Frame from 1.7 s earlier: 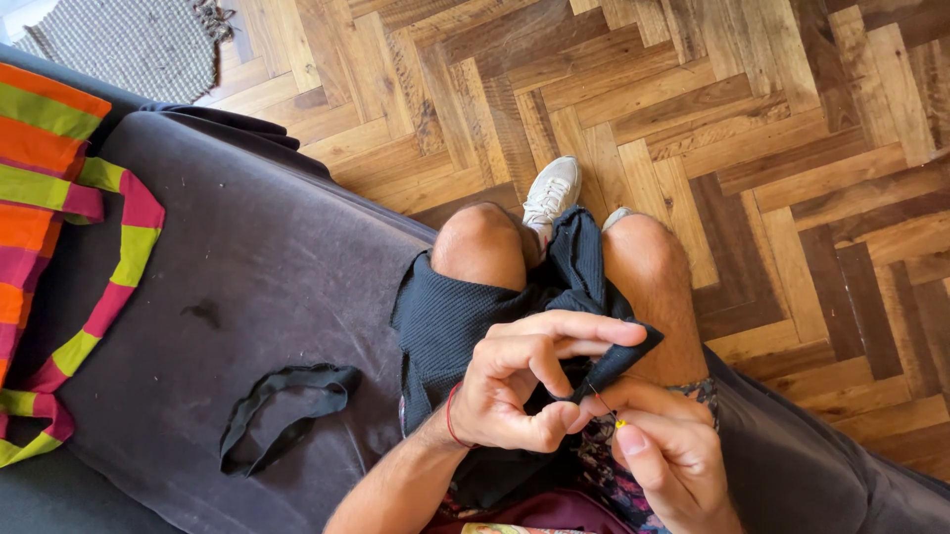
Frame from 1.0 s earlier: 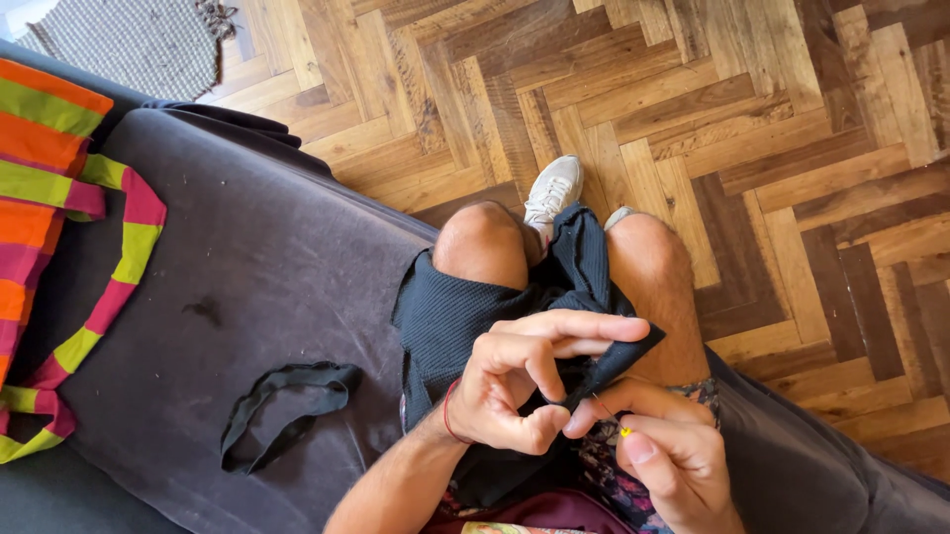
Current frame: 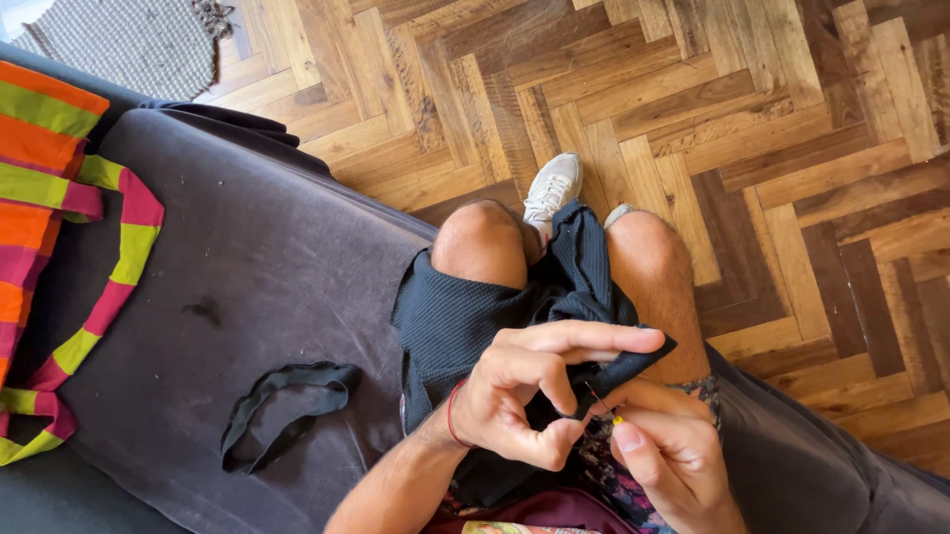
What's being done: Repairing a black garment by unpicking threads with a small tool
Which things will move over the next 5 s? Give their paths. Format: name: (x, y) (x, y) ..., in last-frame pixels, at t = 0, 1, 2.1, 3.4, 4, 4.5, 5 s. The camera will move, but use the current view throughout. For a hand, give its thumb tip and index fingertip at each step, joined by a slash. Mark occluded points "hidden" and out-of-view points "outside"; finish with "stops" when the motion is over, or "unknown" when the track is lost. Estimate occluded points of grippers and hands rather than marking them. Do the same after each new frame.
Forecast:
black ribbed garment: (520, 313) (524, 311) (540, 315) (530, 317) stops
yellow-handled seam ripper: (617, 420) (770, 370) (776, 385) (632, 422) (632, 412) (616, 425) (615, 411)
left hand: (587, 423)/(561, 419) (617, 431)/(601, 417) (620, 419)/(593, 414) (602, 414)/(579, 412) (611, 431)/(581, 422) (582, 406)/(553, 411) (603, 431)/(574, 426)
right hand: (626, 427)/(601, 441) (654, 390)/(727, 395) (735, 399)/(717, 418) (643, 430)/(611, 449) (645, 417)/(630, 463) (632, 432)/(590, 447) (624, 419)/(617, 449)

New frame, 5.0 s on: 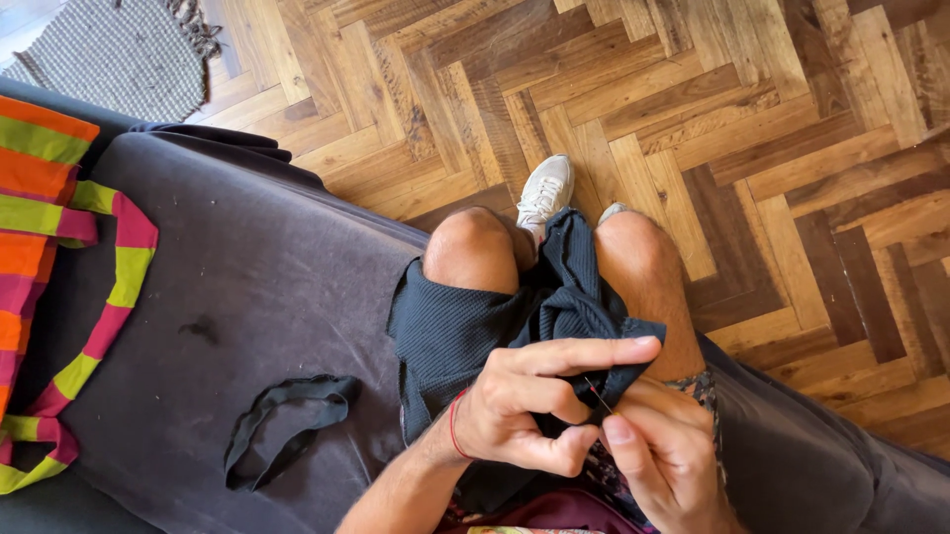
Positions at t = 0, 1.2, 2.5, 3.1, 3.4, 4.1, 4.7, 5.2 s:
yellow-handled seam ripper: (610, 412) (609, 414) (604, 429) (637, 443) (638, 442) (623, 432) (646, 445) (641, 443)
left hand: (597, 433)/(569, 429) (590, 440)/(556, 437) (562, 421)/(533, 425) (593, 441)/(549, 440) (584, 438)/(546, 437) (592, 441)/(550, 441) (596, 439)/(555, 444) (605, 457)/(566, 453)
right hand: (618, 420)/(614, 450) (615, 422)/(616, 460) (619, 435)/(583, 451) (620, 434)/(599, 461) (626, 434)/(601, 459) (631, 434)/(602, 464) (640, 436)/(610, 470) (627, 433)/(608, 468)

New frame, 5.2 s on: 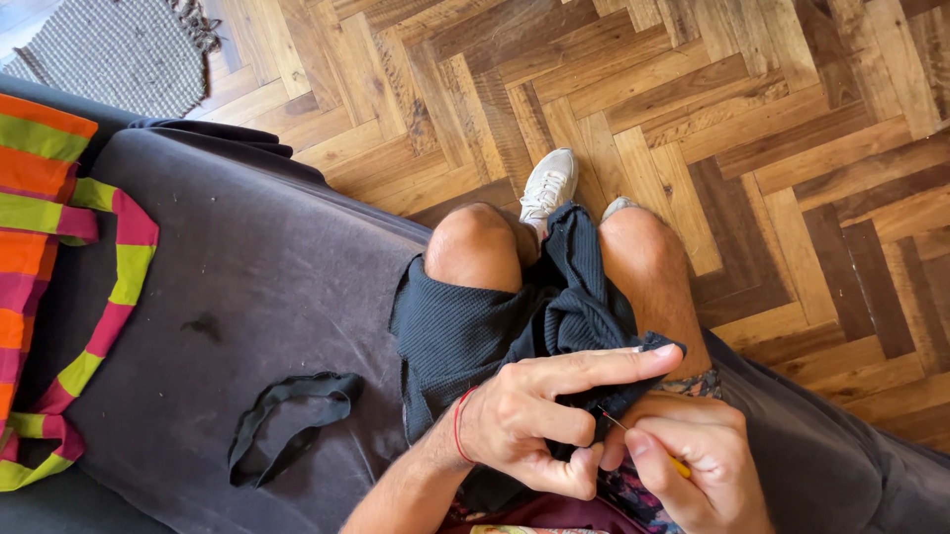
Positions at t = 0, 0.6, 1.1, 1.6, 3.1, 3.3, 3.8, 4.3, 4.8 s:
black ribbed garment: (520, 329) (520, 323) (513, 374) (498, 315) (511, 302) stops
yellow-handled seam ripper: (644, 444) (712, 383) outside (791, 326) (621, 394) (622, 392) (622, 383) (615, 392) (610, 392)
left hand: (608, 458)/(568, 453) (604, 446)/(581, 447) outside/(661, 522) (654, 414)/(635, 387) (586, 378)/(569, 377) (588, 379)/(566, 380) (594, 386)/(575, 388) (571, 370)/(550, 379) (579, 375)/(547, 377)
right hand: (630, 434)/(611, 468) (632, 426)/(674, 402) (766, 527)/(837, 522) (666, 365)/(754, 355) (633, 396)/(620, 432) (633, 393)/(625, 437) (632, 385)/(630, 437) (625, 395)/(605, 431) (620, 390)/(604, 417)

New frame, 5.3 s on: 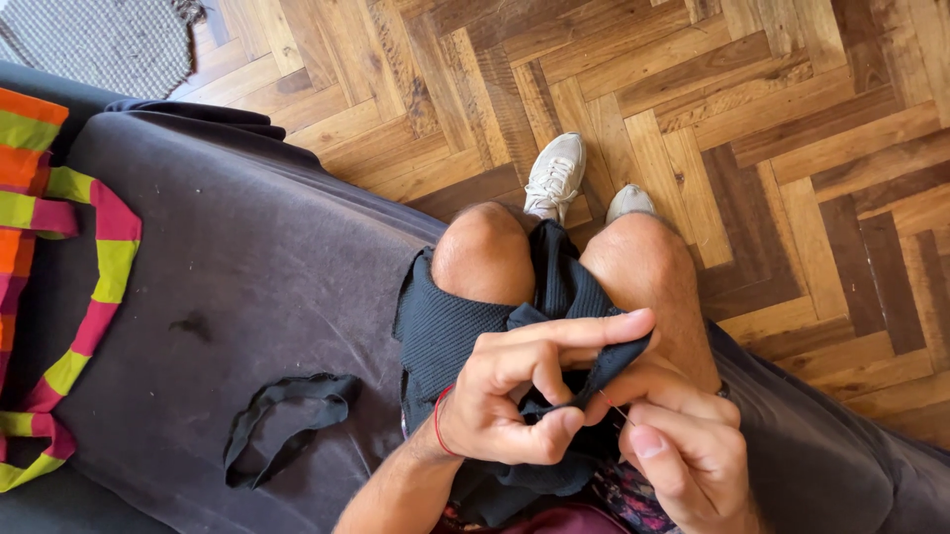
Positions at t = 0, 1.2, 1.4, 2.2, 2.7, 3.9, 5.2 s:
yellow-handled seam ripper: (628, 420) (618, 421) (616, 419) (614, 421) (610, 416) (609, 412) (606, 405)
left hand: (585, 413)/(548, 409) (569, 413)/(539, 414) (573, 417)/(542, 415) (558, 419)/(527, 412) (583, 434)/(544, 429) (591, 460)/(557, 453) (579, 464)/(545, 466)
right hand: (640, 425)/(632, 466) (631, 426)/(615, 457) (628, 425)/(604, 446) (630, 428)/(611, 450) (615, 422)/(603, 439) (617, 422)/(619, 447) (617, 419)/(631, 447)

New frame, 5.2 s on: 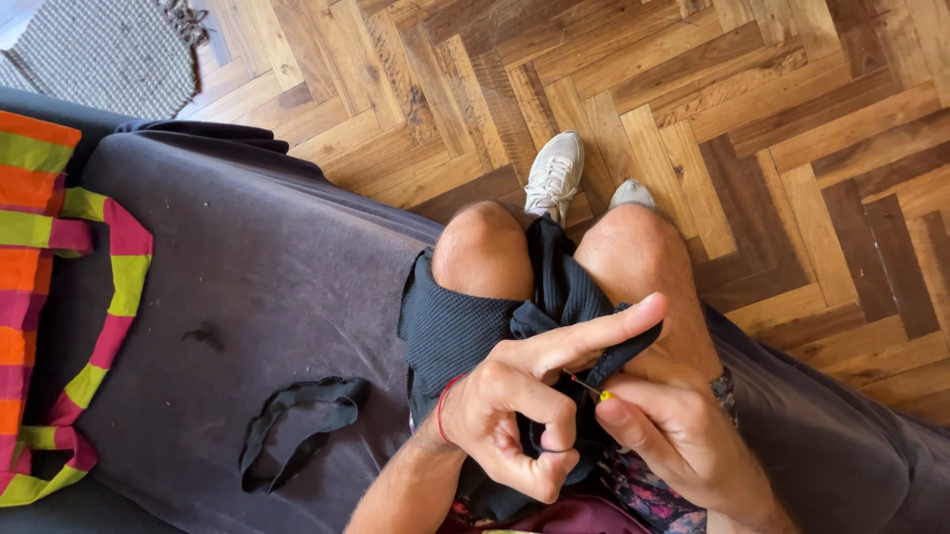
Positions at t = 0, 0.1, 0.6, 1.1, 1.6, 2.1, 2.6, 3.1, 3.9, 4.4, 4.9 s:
yellow-handled seam ripper: (606, 395) (623, 397) (706, 352) (826, 405) (743, 325) (660, 433) (647, 428) (640, 407) (634, 413) (628, 410) (631, 420)
left hand: (577, 450)/(546, 454) (571, 449)/(540, 456) (597, 435)/(563, 441) (655, 415)/(640, 385) (633, 416)/(612, 416) (606, 409)/(580, 412) (609, 412)/(580, 416) (620, 419)/(591, 419) (603, 412)/(568, 410) (616, 423)/(586, 425) (595, 422)/(559, 416)
right hand: (616, 406)/(632, 435) (631, 409)/(634, 439) (623, 392)/(691, 386) (687, 394)/(779, 418) (654, 357)/(725, 362) (661, 435)/(645, 462) (658, 431)/(633, 458) (651, 413)/(646, 456) (654, 424)/(640, 465) (639, 418)/(636, 450) (649, 427)/(642, 467)

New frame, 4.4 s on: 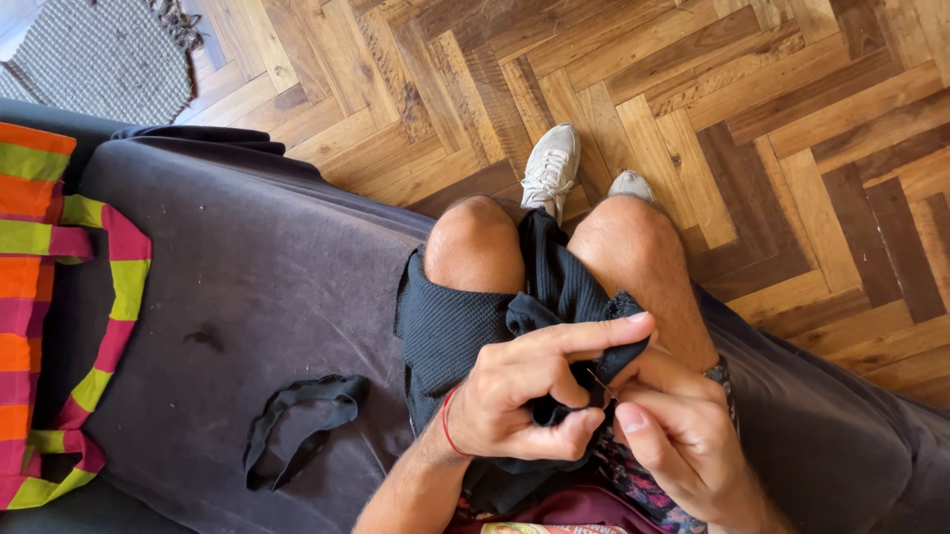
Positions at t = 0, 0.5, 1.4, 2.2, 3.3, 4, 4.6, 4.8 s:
yellow-handled seam ripper: (616, 399) (619, 409) (615, 397) (611, 413) stops
left hand: (601, 412)/(572, 414) (579, 411)/(545, 407) (583, 418)/(550, 418) (586, 425)/(553, 423) (577, 434)/(543, 428) (577, 437)/(544, 431) stops
right hand: (626, 407)/(626, 439) (635, 415)/(631, 455) (630, 407)/(622, 441) (618, 416)/(602, 436) (628, 423)/(613, 456) (630, 420)/(625, 461) (631, 422)/(638, 466) (625, 419)/(614, 452)

